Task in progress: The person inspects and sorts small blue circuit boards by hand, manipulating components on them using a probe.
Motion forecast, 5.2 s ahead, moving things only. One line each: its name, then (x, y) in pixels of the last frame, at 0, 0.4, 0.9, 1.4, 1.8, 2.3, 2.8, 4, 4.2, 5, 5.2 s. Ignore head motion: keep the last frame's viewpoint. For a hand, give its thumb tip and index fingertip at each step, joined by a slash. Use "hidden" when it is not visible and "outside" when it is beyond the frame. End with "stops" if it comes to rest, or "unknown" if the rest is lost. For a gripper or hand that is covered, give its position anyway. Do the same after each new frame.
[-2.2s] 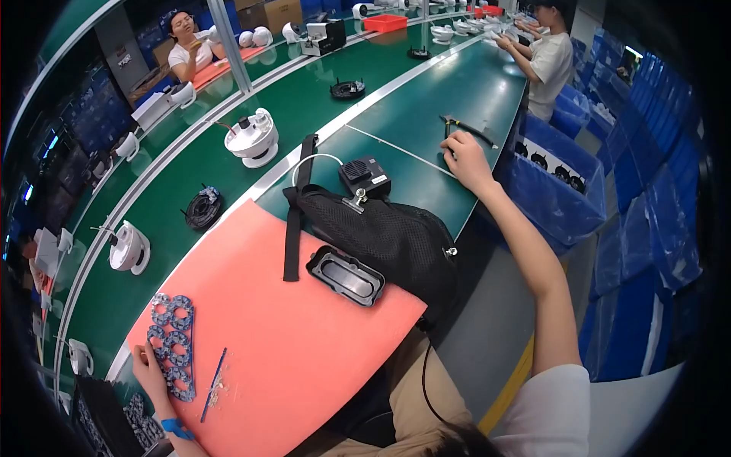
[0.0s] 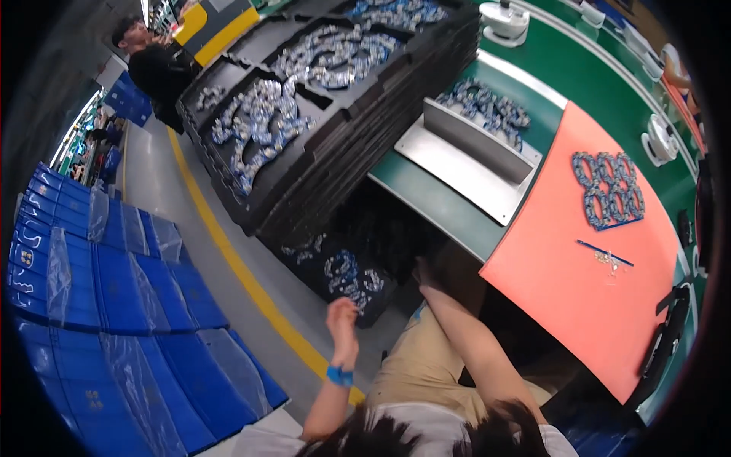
black compartment tray of circuit boards: (343, 257) (319, 260) (333, 296) (329, 284) (321, 290) (312, 310) (281, 318) (204, 314) (182, 321) (152, 295) (178, 278)
left hand: (326, 317)/(326, 313) (324, 305)/(311, 313) (334, 337)/(332, 340) (329, 330)/(324, 332) (325, 333)/(321, 334) (314, 358)/(307, 359) (291, 377)/(286, 376) (277, 404)/(255, 408) (276, 398)/(249, 428) (250, 440)/(238, 450) (233, 446)/(212, 452)
right hand: (392, 260)/(389, 259) (376, 252)/(393, 236) (373, 272)/(384, 255) (368, 289)/(376, 273) (364, 303)/(369, 286) (358, 313)/(359, 298) (349, 308)/(347, 306) (258, 279)/(253, 279) (219, 269)/(216, 271) (209, 225)/(202, 229) (259, 208)/(259, 212)

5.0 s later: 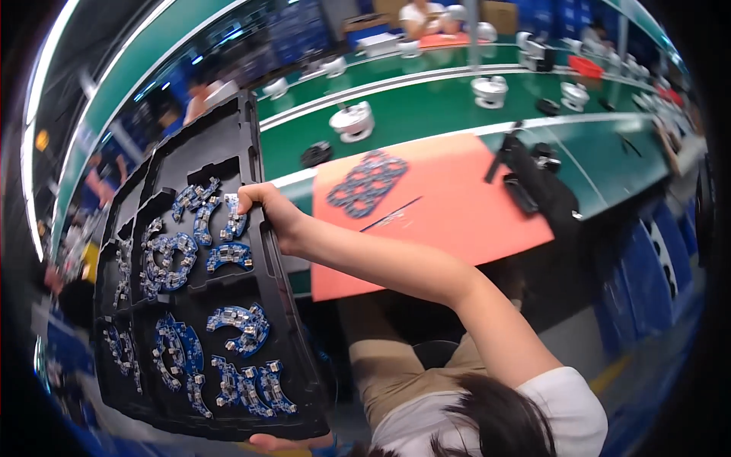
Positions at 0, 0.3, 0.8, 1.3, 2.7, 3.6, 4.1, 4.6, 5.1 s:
black compartment tray of circuit boards: (183, 268) (210, 254) (308, 228) (375, 198) (357, 201) (336, 193) (248, 238) stops
blue ring circuit board panel: (368, 183) (368, 183) (368, 183) (368, 183) (368, 183) (368, 183) (368, 183) (149, 328) (157, 335)
thin blue strip: (391, 214) (391, 214) (391, 214) (391, 214) (391, 214) (391, 214) (391, 214) (391, 214) (160, 390)
left hand: (263, 419)/(249, 428) (244, 424)/(221, 428) (233, 377)/(241, 344) (343, 298)/(344, 278) (274, 294)/(291, 301) (223, 451)/(215, 439) outside (109, 382)/(101, 376) (112, 366)/(102, 360)
right hand: (246, 204)/(238, 208) (298, 190)/(297, 194) (444, 163)/(415, 166) (516, 200)/(499, 193) (509, 244)/(498, 226) (427, 259)/(447, 234) (197, 363)/(173, 338) (126, 365)/(123, 358) (140, 380)/(139, 378)

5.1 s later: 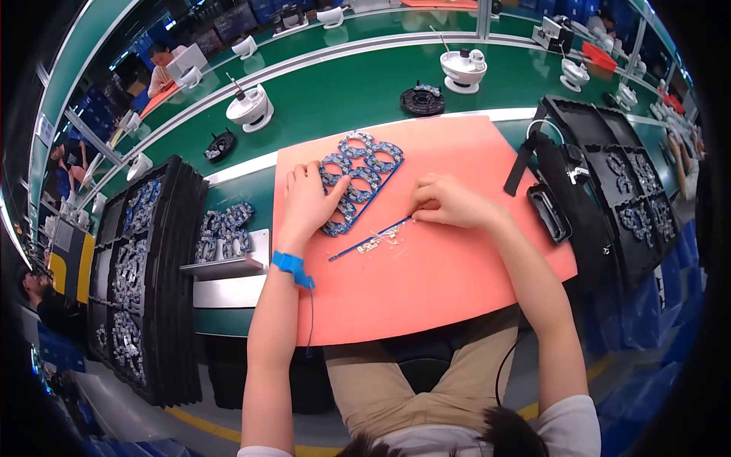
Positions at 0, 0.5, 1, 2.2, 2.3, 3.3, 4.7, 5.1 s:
blue ring circuit board panel: (358, 179) (360, 176) (377, 153) (229, 203) (230, 202) (236, 204) (218, 216) (213, 215)
left hand: (343, 179)/(317, 164) (347, 176)/(311, 161) (354, 173)/(325, 131) (169, 209)/(139, 211) (170, 209)/(139, 211) (181, 204)/(151, 205) (175, 213)/(146, 216) (170, 214)/(139, 217)
right hand: (420, 218)/(416, 215) (421, 215)/(418, 210) (432, 139)/(436, 121) (225, 222)/(231, 228) (226, 223)/(232, 228) (175, 204)/(195, 192) (172, 219)/(184, 207) (167, 220)/(182, 206)

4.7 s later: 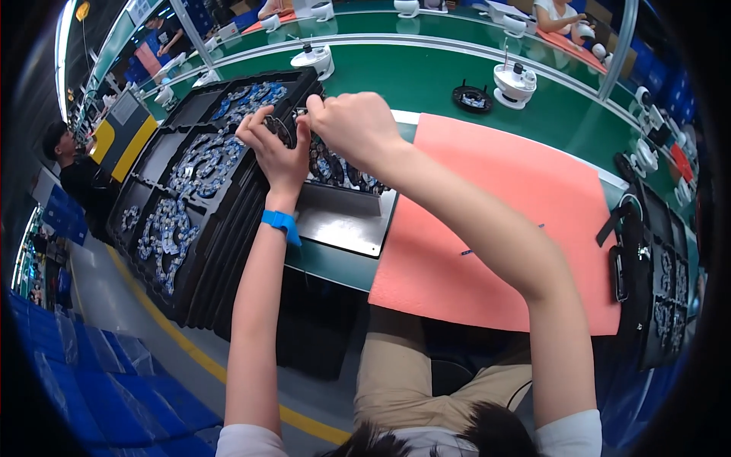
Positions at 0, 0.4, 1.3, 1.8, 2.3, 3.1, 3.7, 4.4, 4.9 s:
blue ring circuit board panel: (314, 149) (312, 143) (286, 129) (298, 141) (265, 123) (281, 305) (394, 278) (365, 143) (406, 145)
thin blue strip: (468, 251) (468, 251) (468, 251) (468, 251) (468, 251) (468, 251) (483, 236) (469, 199) (443, 217)
thin blue strip: hidden hidden hidden hidden hidden (406, 191) (476, 215) (470, 198) (443, 215)
left hand: (309, 119)/(270, 107) (306, 116)/(263, 104) (272, 122)/(259, 103) (311, 142)/(305, 127) (277, 124)/(258, 97) (244, 258)/(295, 259) (423, 246)/(419, 243) (393, 99)/(400, 103) (434, 111)/(438, 115)
right hand: (310, 122)/(331, 117) (308, 120)/(333, 115) (296, 123)/(313, 116) (352, 129)/(353, 125) (427, 123)/(435, 114) (458, 192)/(460, 187) (518, 215)/(516, 212) (512, 203)/(511, 199) (486, 205)/(484, 201)

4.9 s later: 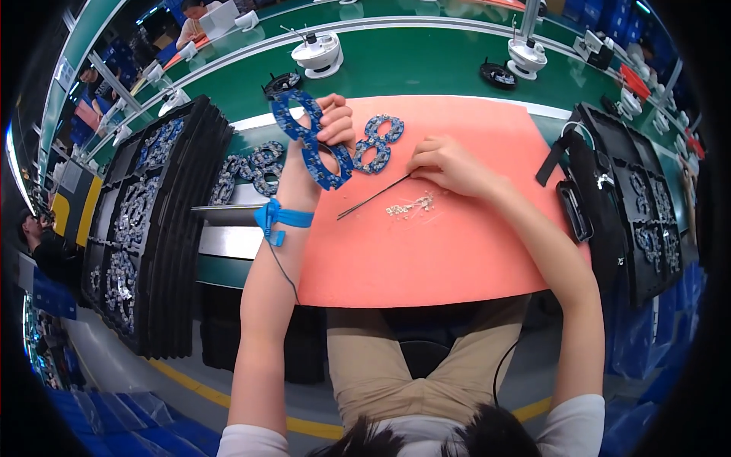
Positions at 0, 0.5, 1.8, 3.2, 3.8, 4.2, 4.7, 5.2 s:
blue ring circuit board panel: (312, 139) (298, 150) (354, 148) (363, 149) (352, 159) (356, 156) (353, 153) (352, 151)
thin blue strip: (375, 198) (363, 187) hidden (424, 176) (417, 206) (425, 193) (428, 193) (419, 210)
thin blue strip: (375, 195) (362, 182) hidden (426, 173) (422, 199) (427, 186) (428, 188) (425, 207)
left hand: (333, 96)/(335, 100) (305, 103)/(309, 105) (335, 120)/(353, 124) (382, 108)/(392, 121) (365, 119)/(377, 131) (368, 113)/(380, 127) (367, 114)/(373, 125) (367, 113)/(366, 127)
right hand: (417, 174)/(414, 170) (408, 170)/(406, 165) (436, 185)/(430, 177) (468, 184)/(465, 179) (469, 205)/(466, 200) (473, 205)/(471, 200) (473, 210)/(473, 205) (469, 227)/(467, 218)

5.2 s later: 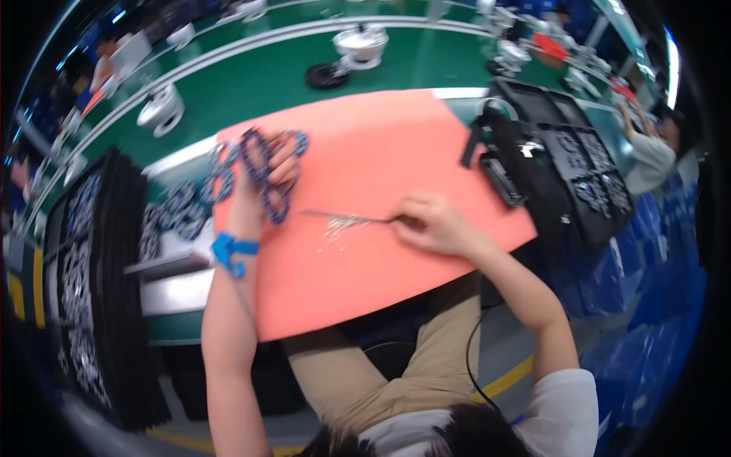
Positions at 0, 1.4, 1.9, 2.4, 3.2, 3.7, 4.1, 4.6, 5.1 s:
thin blue strip: (348, 217) (339, 232) (337, 224) (340, 268) (341, 269) (349, 289) (344, 290) (351, 308) (348, 294)
thin blue strip: (351, 216) (342, 228) (340, 223) (343, 263) (344, 264) (352, 287) (346, 284) (352, 303) (349, 290)
pile of small white scraps: (340, 225) (340, 238) (349, 255) (352, 270) (353, 273) (349, 295) (345, 294) (348, 307) (344, 310)
left hand: (274, 131)/(275, 146) (271, 132)/(286, 145) (276, 132)/(284, 146) (276, 133)/(283, 148) (276, 132)/(285, 146) (268, 133)/(281, 145) (264, 144)/(286, 149) stops
right hand: (401, 226)/(397, 218) (389, 232)/(386, 224) (388, 229)/(385, 223) (393, 258)/(388, 251) (394, 262)/(389, 254) (399, 278)/(394, 272) (392, 285)/(387, 279) (399, 302)/(395, 296) (399, 298)/(395, 290)

